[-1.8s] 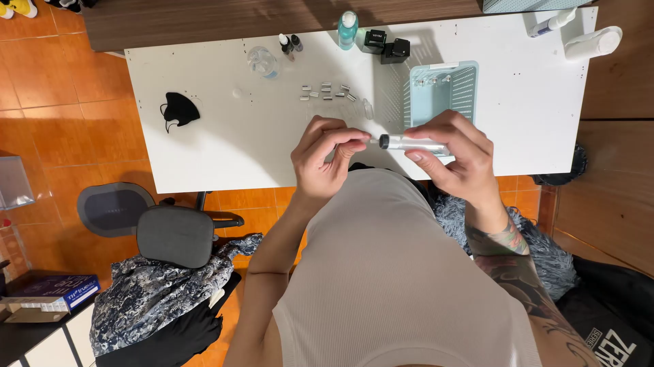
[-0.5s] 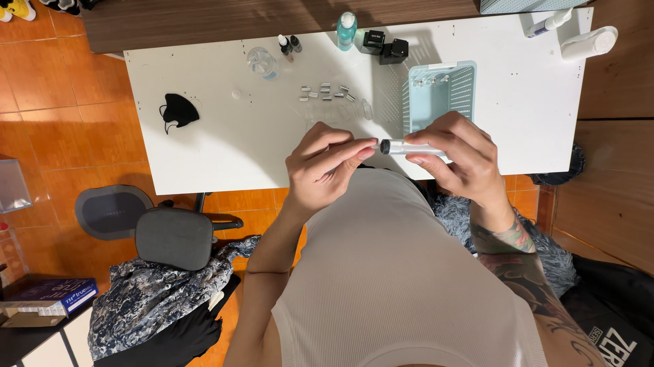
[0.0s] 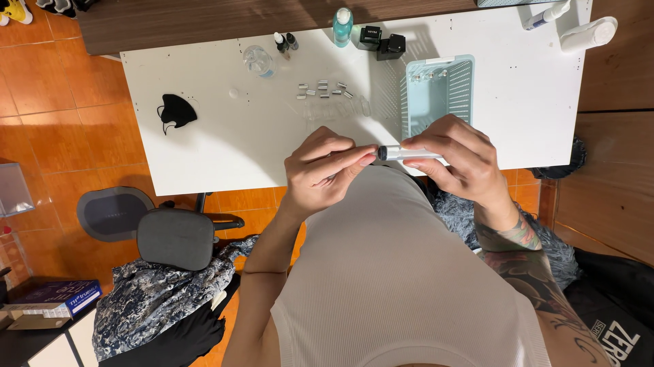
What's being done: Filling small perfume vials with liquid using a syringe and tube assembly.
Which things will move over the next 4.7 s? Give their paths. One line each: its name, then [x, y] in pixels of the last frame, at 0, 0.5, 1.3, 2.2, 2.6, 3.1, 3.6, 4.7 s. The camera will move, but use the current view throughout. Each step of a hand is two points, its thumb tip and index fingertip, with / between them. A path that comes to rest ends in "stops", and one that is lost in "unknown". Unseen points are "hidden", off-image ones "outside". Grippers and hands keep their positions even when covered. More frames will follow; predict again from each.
clear plastic syringe: [411, 154] [472, 113] [472, 106] [458, 98] [442, 101] [375, 109] [337, 117] [343, 128]
clear tube with blue connector: [372, 153] [361, 121] [364, 109] [349, 102] [339, 102] [322, 106] [284, 116] [288, 105]
left hand: [367, 153]/[376, 147] [361, 143]/[366, 111] [360, 119]/[364, 109] [343, 125]/[338, 95] [323, 121]/[329, 98] [330, 133]/[314, 115] [317, 118]/[321, 99] [322, 121]/[330, 110]
right hand: [407, 157]/[405, 144] [461, 120]/[469, 101] [458, 113]/[468, 97] [449, 104]/[455, 89] [432, 107]/[438, 92] [384, 116]/[375, 103] [360, 123]/[366, 108] [364, 141]/[371, 139]

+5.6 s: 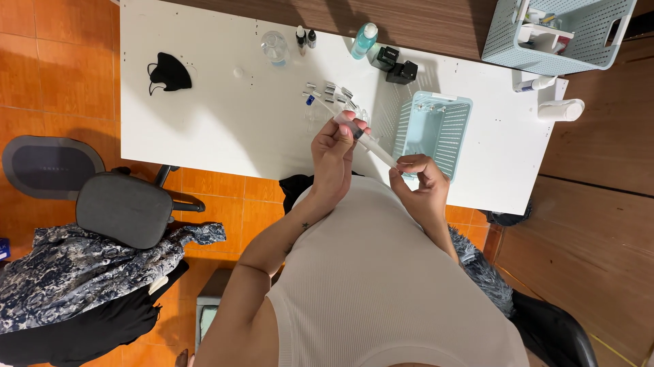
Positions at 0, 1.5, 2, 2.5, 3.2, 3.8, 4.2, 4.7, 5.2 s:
clear plastic syringe: [363, 138] [383, 124] [392, 125] [388, 129] [391, 133] [389, 135] [391, 134] stops
clear tube with blue connector: [314, 98] [334, 63] [355, 59] [351, 61] [354, 66] [353, 71] [355, 69] [358, 69] [360, 66]
left hand: [345, 124]/[353, 118] [392, 133]/[391, 102] [401, 135]/[401, 109] [396, 141]/[394, 115] [401, 148]/[402, 123] [401, 151]/[402, 128] [401, 151]/[403, 128] [402, 149]/[405, 124] [401, 145]/[404, 121]

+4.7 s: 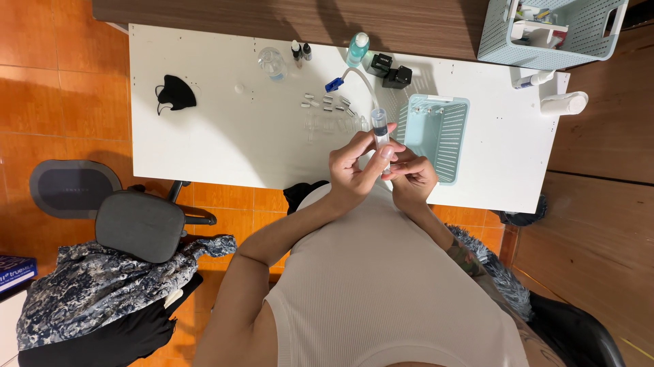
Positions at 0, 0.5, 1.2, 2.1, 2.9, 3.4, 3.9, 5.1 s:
clear plastic syringe: [381, 134] [380, 130] [377, 123] [359, 123] [360, 127] [360, 128] [364, 126] [383, 128]
clear tube with blue connector: [343, 75] [344, 72] [339, 70] [314, 75] [312, 77] [310, 77] [313, 69] [341, 76]
left hand: [389, 149]/[390, 124] [388, 146]/[390, 122] [384, 138]/[389, 115] [360, 128]/[361, 108] [359, 128]/[359, 106] [356, 126]/[356, 104] [361, 127]/[362, 103] [387, 139]/[385, 114]
right hand: [385, 170]/[395, 172] [385, 165]/[394, 166] [386, 159]/[397, 160] [376, 159]/[389, 162] [388, 170]/[398, 173] [388, 174]/[399, 178] [390, 169]/[399, 173] [392, 163]/[404, 167]

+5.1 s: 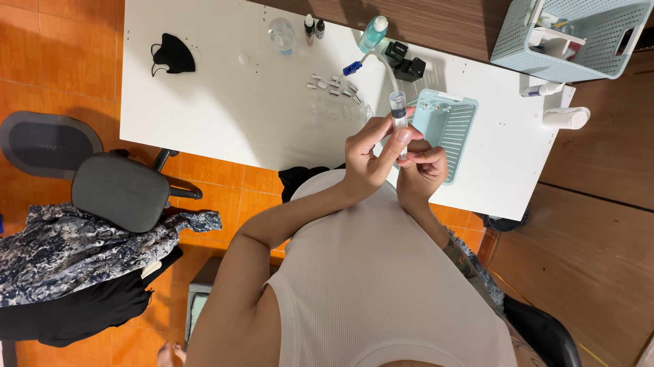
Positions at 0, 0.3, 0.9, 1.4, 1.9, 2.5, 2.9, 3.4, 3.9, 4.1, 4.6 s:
clear plastic syringe: [400, 119] [401, 116] [389, 109] [382, 117] [379, 120] [376, 124] [374, 125] [382, 121] [429, 115] [431, 100] [462, 88]
clear tube with blue connector: [363, 59] [361, 59] [349, 58] [340, 62] [340, 66] [339, 71] [338, 71] [339, 70] [367, 108] [367, 110] [384, 117]
left hand: [406, 132]/[407, 105] [404, 132]/[408, 105] [393, 125]/[396, 99] [384, 120]/[384, 98] [381, 125]/[382, 103] [376, 123]/[378, 100] [373, 119]/[373, 95] [370, 108]/[377, 91] [398, 113]/[411, 110] [388, 110]/[415, 100] [401, 123]/[406, 119]
right hand: [400, 157]/[412, 162] [403, 151]/[415, 158] [402, 144]/[412, 149] [394, 153]/[405, 159] [393, 164]/[402, 167] [391, 170]/[401, 172] [390, 172]/[402, 175] [411, 165]/[420, 163] [409, 119]/[413, 98] [414, 105]/[409, 90] [454, 104]/[434, 85]

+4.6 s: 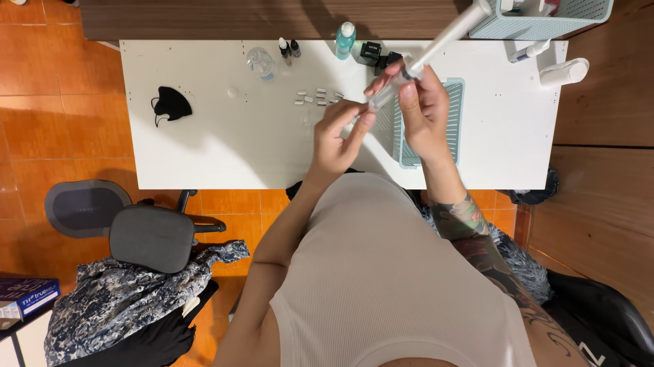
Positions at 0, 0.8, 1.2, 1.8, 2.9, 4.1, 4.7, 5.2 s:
clear plastic syringe: [412, 69] [451, 105] [463, 111] [539, 80] [375, 111] [380, 111] [378, 108] [386, 102]
clear tube with blue connector: [353, 114] [353, 123] [363, 125] hidden [346, 109] [339, 117] [334, 128] [315, 109]
left hand: [370, 115]/[374, 111] [394, 135]/[402, 140] [402, 144]/[410, 149] [386, 145]/[397, 154] [356, 116]/[364, 106] [351, 128]/[349, 112] [353, 131]/[355, 123] [308, 126]/[310, 125]
right hand: [406, 86]/[387, 74] [446, 123]/[422, 117] [460, 126]/[434, 123] [519, 102]/[507, 80] [354, 135]/[354, 134] [354, 140]/[358, 132] [351, 136]/[360, 132] [383, 108]/[369, 108]

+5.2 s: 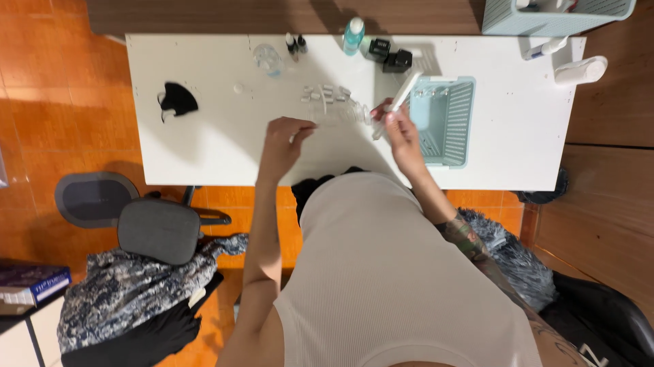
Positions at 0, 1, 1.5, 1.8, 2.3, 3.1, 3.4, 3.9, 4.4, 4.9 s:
clear plastic syringe: [394, 106] [407, 133] [410, 140] [410, 135] [432, 117] [443, 142] [447, 136] [442, 137] [437, 138] [435, 137]
clear tube with blue connector: [322, 112] [274, 153] stops
small clear glass vial: [308, 117] [308, 117] [306, 121] [310, 135] [350, 127] [358, 146] [358, 140] [359, 136] [353, 142] [356, 141]
left hand: [315, 129]/[317, 127] [316, 134]/[303, 129] [314, 130]/[306, 130] [321, 134]/[314, 136] [361, 135]/[353, 121] [372, 151]/[368, 133] [375, 145]/[374, 131] [373, 142]/[372, 126] stops
right hand: [392, 112]/[377, 111] [403, 160]/[407, 123] [437, 144]/[406, 129] [434, 140]/[405, 123] [480, 147]/[430, 101] [540, 164]/[438, 126] [541, 143]/[447, 129] [531, 140]/[442, 127] [521, 137]/[429, 122] [520, 134]/[428, 121]

